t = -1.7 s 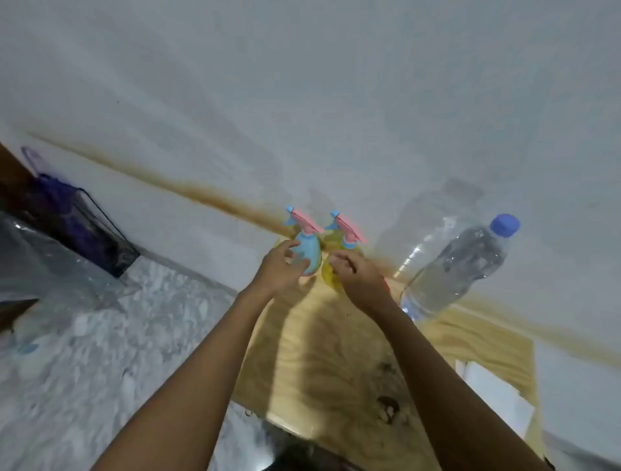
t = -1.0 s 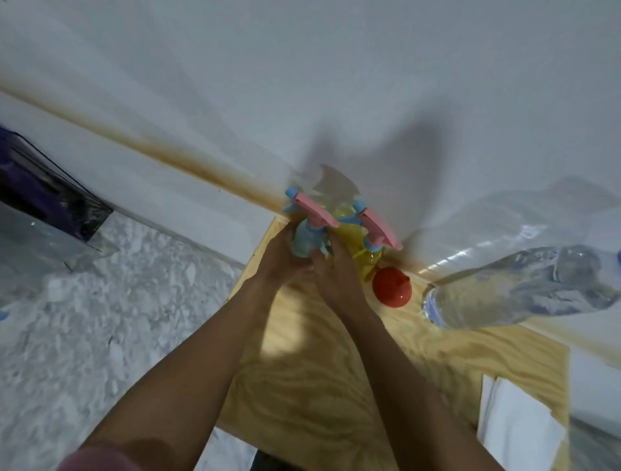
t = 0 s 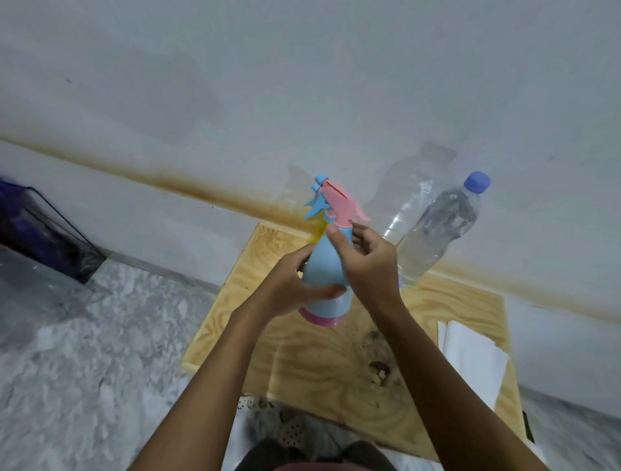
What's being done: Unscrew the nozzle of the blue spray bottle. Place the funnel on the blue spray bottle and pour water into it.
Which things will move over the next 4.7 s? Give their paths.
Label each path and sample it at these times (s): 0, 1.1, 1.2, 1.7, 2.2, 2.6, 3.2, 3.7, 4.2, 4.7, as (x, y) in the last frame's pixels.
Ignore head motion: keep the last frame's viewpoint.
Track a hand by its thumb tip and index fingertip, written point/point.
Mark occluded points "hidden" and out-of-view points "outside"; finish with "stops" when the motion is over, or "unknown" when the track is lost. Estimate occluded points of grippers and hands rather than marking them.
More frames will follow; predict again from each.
light blue spray bottle with pink base: (327, 278) (370, 286) (371, 283) (372, 276) (368, 279) (371, 286) (360, 313) (354, 319) stops
pink and blue spray nozzle: (337, 204) (390, 208) (395, 209) (407, 200) (393, 208) (389, 220) (489, 262) (397, 307) (387, 309) (386, 311)
left hand: (340, 289)/(337, 253) (382, 293)/(383, 259) (384, 292)/(386, 255) (387, 288)/(384, 250) (382, 296)/(381, 251) (389, 306)/(376, 262) (376, 336)/(352, 294) (375, 339)/(345, 299) (371, 324)/(355, 302) (370, 324)/(353, 297)
right hand: (330, 228)/(334, 226) (382, 231)/(387, 219) (385, 228)/(388, 214) (394, 222)/(396, 211) (383, 235)/(396, 226) (384, 246)/(398, 238) (473, 279)/(483, 270) (398, 318)/(402, 317) (396, 322)/(394, 321) (409, 308)/(415, 306)

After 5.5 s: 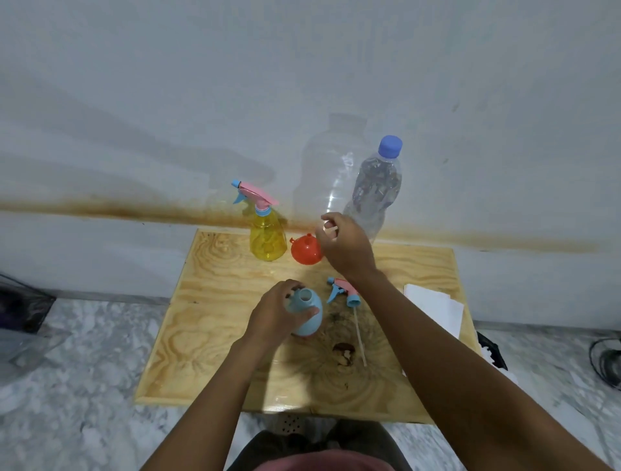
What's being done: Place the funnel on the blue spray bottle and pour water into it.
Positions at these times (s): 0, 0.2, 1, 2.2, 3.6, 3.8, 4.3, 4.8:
red plastic funnel: (307, 249) (304, 249) (318, 243) (306, 283) (319, 291) stops
large clear plastic water bottle: (373, 194) (373, 194) (373, 194) (373, 194) (380, 198) (388, 202) (434, 251) (436, 284)
blue bottle cap: (390, 147) (390, 147) (390, 147) (390, 147) (389, 146) (401, 155) (448, 187) (449, 225)
left hand: (318, 309)/(305, 287) (318, 309)/(305, 290) (319, 309)/(303, 281) (285, 269)/(288, 274) (395, 193)/(376, 164) (403, 201)/(387, 168) (443, 245)/(425, 201) (445, 275)/(432, 230)
right hand: (318, 226)/(322, 216) (309, 238)/(312, 226) (332, 225)/(331, 225) (325, 274)/(321, 268) (378, 151)/(384, 135) (391, 161)/(397, 143) (435, 192)/(447, 169) (437, 230)/(444, 207)

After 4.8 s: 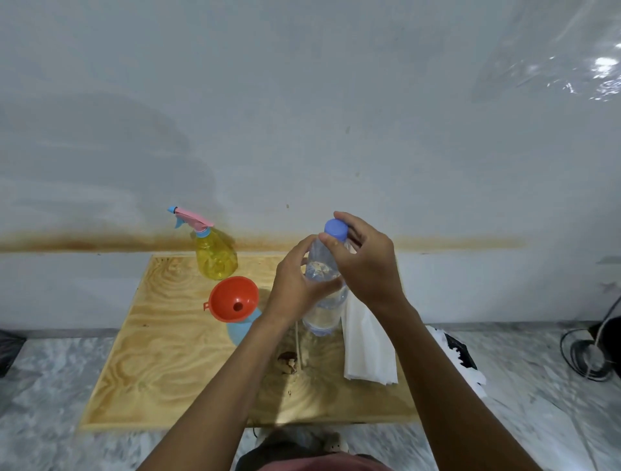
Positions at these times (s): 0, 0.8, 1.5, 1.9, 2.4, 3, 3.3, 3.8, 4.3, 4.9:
blue bottle cap: (336, 229) (342, 235) (342, 238) (342, 238) (342, 237) (358, 231) (365, 305) (330, 355) (335, 354) (335, 354)
left hand: (346, 274)/(330, 236) (353, 267)/(332, 232) (349, 270)/(332, 238) (353, 270)/(329, 235) (350, 271)/(335, 240) (349, 270)/(330, 237) (351, 271)/(329, 238) (349, 271)/(328, 239) (350, 271)/(329, 238) (340, 260)/(327, 236)
right hand: (325, 234)/(334, 214) (324, 232)/(342, 226) (327, 242)/(335, 214) (332, 237)/(335, 218) (324, 238)/(338, 229) (353, 236)/(344, 206) (357, 313)/(359, 294) (326, 354)/(326, 344) (341, 307)/(357, 282) (311, 284)/(345, 241)

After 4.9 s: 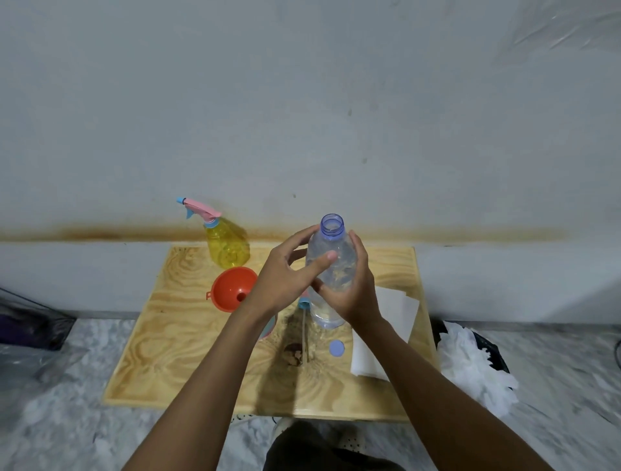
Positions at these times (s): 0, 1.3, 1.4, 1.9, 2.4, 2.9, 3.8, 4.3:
large clear plastic water bottle: (331, 272) (305, 314) (307, 322) (316, 346) (319, 352) stops
left hand: (334, 252)/(325, 226) (217, 286)/(216, 277) (214, 287)/(216, 280) stops
right hand: (308, 277)/(347, 232) (273, 272)/(276, 226) (270, 279)/(273, 236) (269, 297)/(274, 261) (264, 306)/(267, 271) (264, 309)/(261, 278) stops

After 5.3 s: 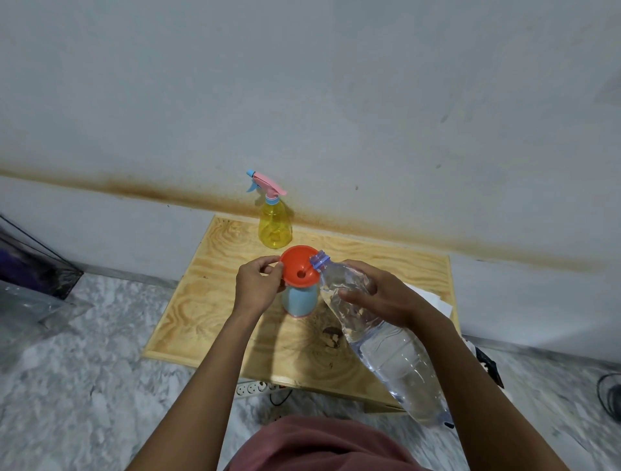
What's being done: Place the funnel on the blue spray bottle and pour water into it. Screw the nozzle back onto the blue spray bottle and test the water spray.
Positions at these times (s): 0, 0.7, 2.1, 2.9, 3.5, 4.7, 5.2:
light blue spray bottle with pink base: (300, 297) (300, 297) (300, 297) (300, 297) (300, 299) (282, 292) (283, 290)
red plastic funnel: (301, 266) (302, 266) (302, 267) (304, 263) (305, 273) (325, 321) (318, 322)
large clear plastic water bottle: (382, 341) (383, 282) (396, 248) stops
left hand: (280, 263)/(280, 258) (280, 263)/(280, 258) (280, 262)/(281, 259) (272, 270)/(276, 260) (311, 298)/(300, 279) (288, 303)/(281, 272) (291, 303)/(280, 273)
right hand: (339, 290)/(337, 262) (390, 247)/(406, 212) (390, 236)/(434, 217) (325, 258)/(321, 255) (324, 267)/(323, 262) (342, 315)/(342, 308) (335, 290)/(339, 285)

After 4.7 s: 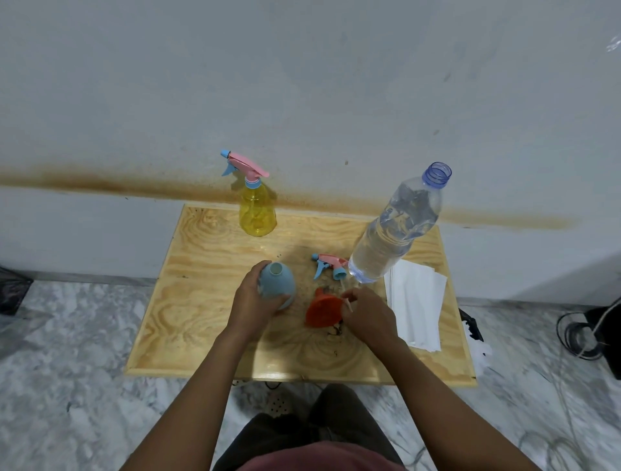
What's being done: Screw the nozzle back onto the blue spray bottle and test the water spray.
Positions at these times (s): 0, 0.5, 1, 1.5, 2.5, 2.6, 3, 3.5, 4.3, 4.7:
light blue spray bottle with pink base: (277, 285) (277, 282) (278, 283) (277, 283) (264, 272) (261, 271) (263, 260) (268, 257) (273, 252) (275, 250)
pink and blue spray nozzle: (331, 263) (326, 261) (318, 263) (318, 214) (316, 146) (317, 142) (268, 192) (265, 188) (271, 160) (278, 161)
left hand: (285, 296)/(273, 264) (289, 297)/(272, 264) (288, 297)/(270, 263) (294, 297)/(272, 264) (283, 284)/(263, 243) (281, 282)/(259, 241) (282, 266)/(263, 235) (287, 260)/(270, 221) (294, 256)/(276, 215) (296, 253)/(277, 214)
right hand: (343, 301)/(341, 294) (331, 275)/(334, 269) (327, 274)/(328, 276) (322, 229)/(327, 217) (305, 168)/(304, 154) (306, 166)/(305, 154) (266, 214)/(259, 205) (263, 214)/(270, 205) (273, 202)/(277, 193) (270, 201)/(270, 189)

